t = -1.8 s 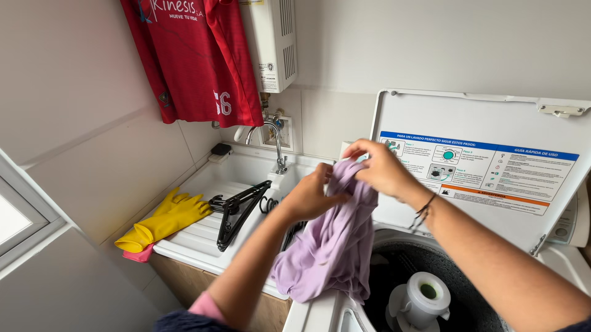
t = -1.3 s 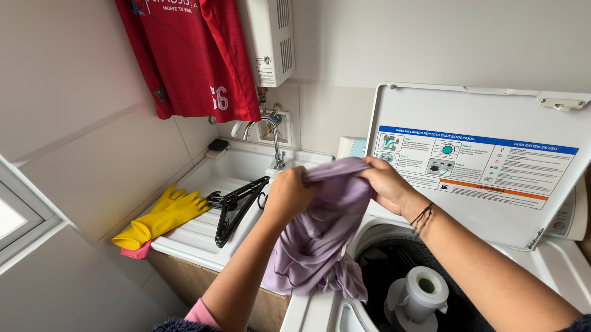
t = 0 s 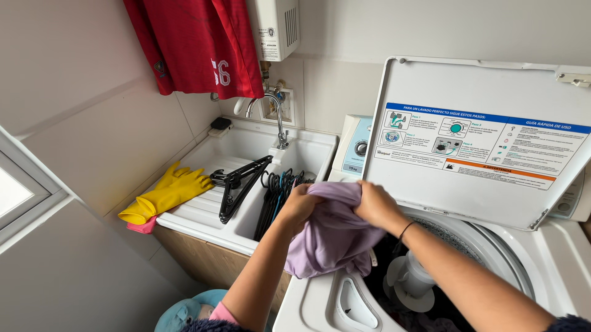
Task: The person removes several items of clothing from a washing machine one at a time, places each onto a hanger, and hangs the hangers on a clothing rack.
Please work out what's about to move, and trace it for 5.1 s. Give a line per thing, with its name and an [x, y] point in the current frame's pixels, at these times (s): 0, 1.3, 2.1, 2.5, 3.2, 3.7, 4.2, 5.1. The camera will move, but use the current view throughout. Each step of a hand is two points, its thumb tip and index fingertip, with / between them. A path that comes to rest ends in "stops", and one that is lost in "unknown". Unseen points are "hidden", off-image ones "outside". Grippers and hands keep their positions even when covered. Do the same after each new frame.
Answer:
lilac long-sleeved shirt: [332, 231] [333, 234] [334, 235] [334, 236] [333, 236] [336, 236] [324, 238] [319, 235]
left hand: [328, 198]/[325, 191] [340, 199]/[330, 195] [350, 211]/[339, 204] [328, 207]/[328, 204] [330, 209]/[328, 210] [348, 202]/[350, 207] [334, 195]/[330, 199] [307, 180]/[306, 192]
right hand: [357, 209]/[351, 194] [361, 207]/[355, 195] [350, 206]/[349, 197] [336, 209]/[335, 199] [341, 227]/[339, 204] [339, 211]/[339, 197] [337, 201]/[337, 204] [391, 205]/[406, 200]

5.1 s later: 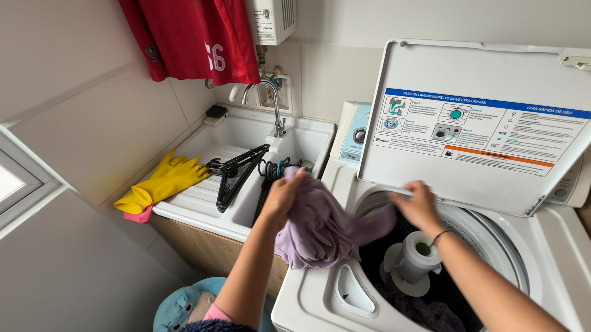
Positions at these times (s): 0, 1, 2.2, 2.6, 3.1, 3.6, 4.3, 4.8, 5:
lilac long-sleeved shirt: [317, 223] [327, 226] [335, 225] [332, 228] [332, 229] [333, 231] [334, 232] stops
left hand: [304, 168]/[304, 180] [302, 186]/[307, 187] [331, 193]/[331, 185] [315, 190]/[314, 184] [301, 202]/[305, 191] [303, 205]/[300, 195] [311, 204]/[306, 198] [330, 209]/[313, 201] [305, 206]/[304, 201]
right hand: [389, 194]/[404, 188] [355, 216]/[360, 198] [347, 199]/[345, 187] [340, 203]/[338, 191] [335, 206]/[332, 186] [327, 205]/[328, 188] [333, 201]/[334, 190] [340, 200]/[339, 194] [327, 209]/[331, 195]

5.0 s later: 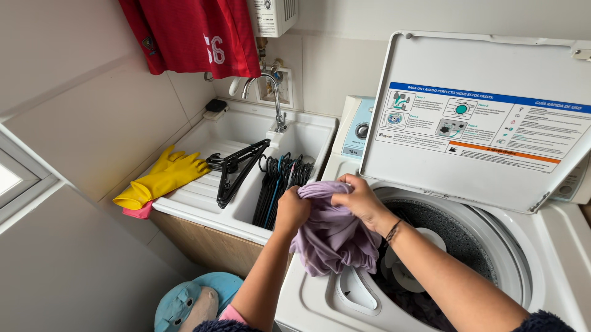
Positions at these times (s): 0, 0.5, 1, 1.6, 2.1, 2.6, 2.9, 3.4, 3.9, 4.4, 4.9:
left hand: [305, 201]/[304, 196] [309, 200]/[304, 192] [328, 201]/[326, 195] [319, 195]/[316, 192] [321, 207]/[310, 200] [332, 203]/[329, 199] [329, 203]/[325, 199] [324, 183]/[335, 193] [305, 186]/[306, 189] [296, 183]/[291, 192] [324, 219]/[306, 201]
right hand: [327, 204]/[331, 190] [328, 201]/[329, 189] [340, 199]/[336, 191] [327, 213]/[333, 198] [346, 198]/[346, 190] [349, 194]/[345, 192] [334, 193]/[331, 188] [334, 196]/[337, 190] [352, 166]/[350, 168] [391, 179]/[397, 175] [360, 171]/[356, 168]

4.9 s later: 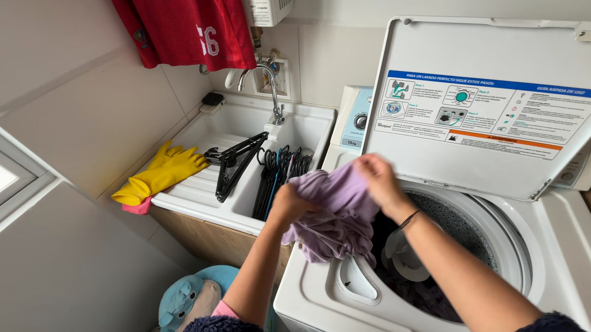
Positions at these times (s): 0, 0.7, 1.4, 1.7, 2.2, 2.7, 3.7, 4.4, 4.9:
lilac long-sleeved shirt: [334, 214] [334, 214] [318, 220] [325, 210] [336, 190] [339, 188] [343, 169] [347, 134] [348, 36]
left hand: [323, 211]/[305, 193] [331, 211]/[302, 188] [310, 162]/[321, 165] [322, 157]/[329, 157] [260, 168]/[254, 177] [272, 148]/[256, 152] [267, 110]/[265, 107] [215, 55]/[205, 65] outside
right hand: [359, 162]/[355, 159] [343, 182]/[335, 172] [322, 206]/[314, 198] [326, 184]/[326, 177] [383, 146]/[397, 143] [406, 157]/[410, 144] [397, 159]/[398, 140] [439, 43]/[421, 22] outside

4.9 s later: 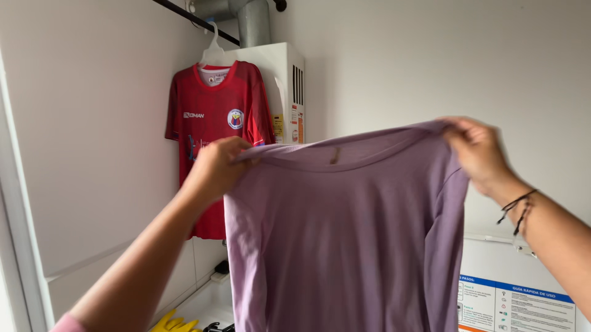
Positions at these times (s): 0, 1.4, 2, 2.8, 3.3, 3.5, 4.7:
lilac long-sleeved shirt: [346, 244] outside outside outside outside outside outside
black plastic hanger: hidden hidden hidden hidden outside outside [305, 309]
left hand: [249, 166]/[255, 155] [262, 243]/[242, 268] outside outside outside outside outside
right hand: [445, 132]/[435, 121] [383, 241]/[378, 245] outside outside outside outside [329, 269]/[328, 266]

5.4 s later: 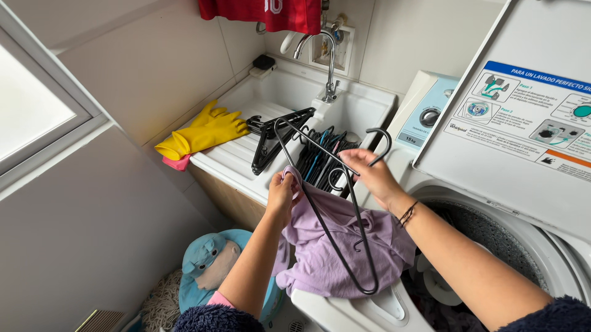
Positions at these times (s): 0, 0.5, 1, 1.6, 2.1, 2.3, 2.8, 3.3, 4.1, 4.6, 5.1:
lilac long-sleeved shirt: [340, 247] [334, 241] [330, 238] [324, 245] [309, 232] [318, 233] [305, 235] [315, 230] [319, 235] [313, 218] [310, 213]
black plastic hanger: [340, 194] [366, 194] [371, 204] [367, 208] [325, 188] [327, 187] [317, 186] [304, 172] [301, 173] [286, 150] [275, 138]
left hand: [292, 174]/[293, 175] [267, 165]/[278, 165] [266, 163]/[266, 171] [269, 181]/[247, 176] [327, 176]/[312, 171] [320, 181]/[294, 141] [294, 171]/[279, 168] [278, 162]/[265, 163] [272, 158]/[261, 159] [253, 134]/[237, 137] [235, 126]/[222, 135]
right hand: [342, 154]/[342, 152] [352, 170]/[351, 174] [364, 185]/[365, 209] [355, 193]/[357, 214] [313, 169]/[311, 179] [313, 165]/[315, 181] [365, 185]/[347, 202] [402, 183]/[409, 186] [375, 194]/[361, 170] [399, 107]/[387, 111] [385, 152]/[384, 127]

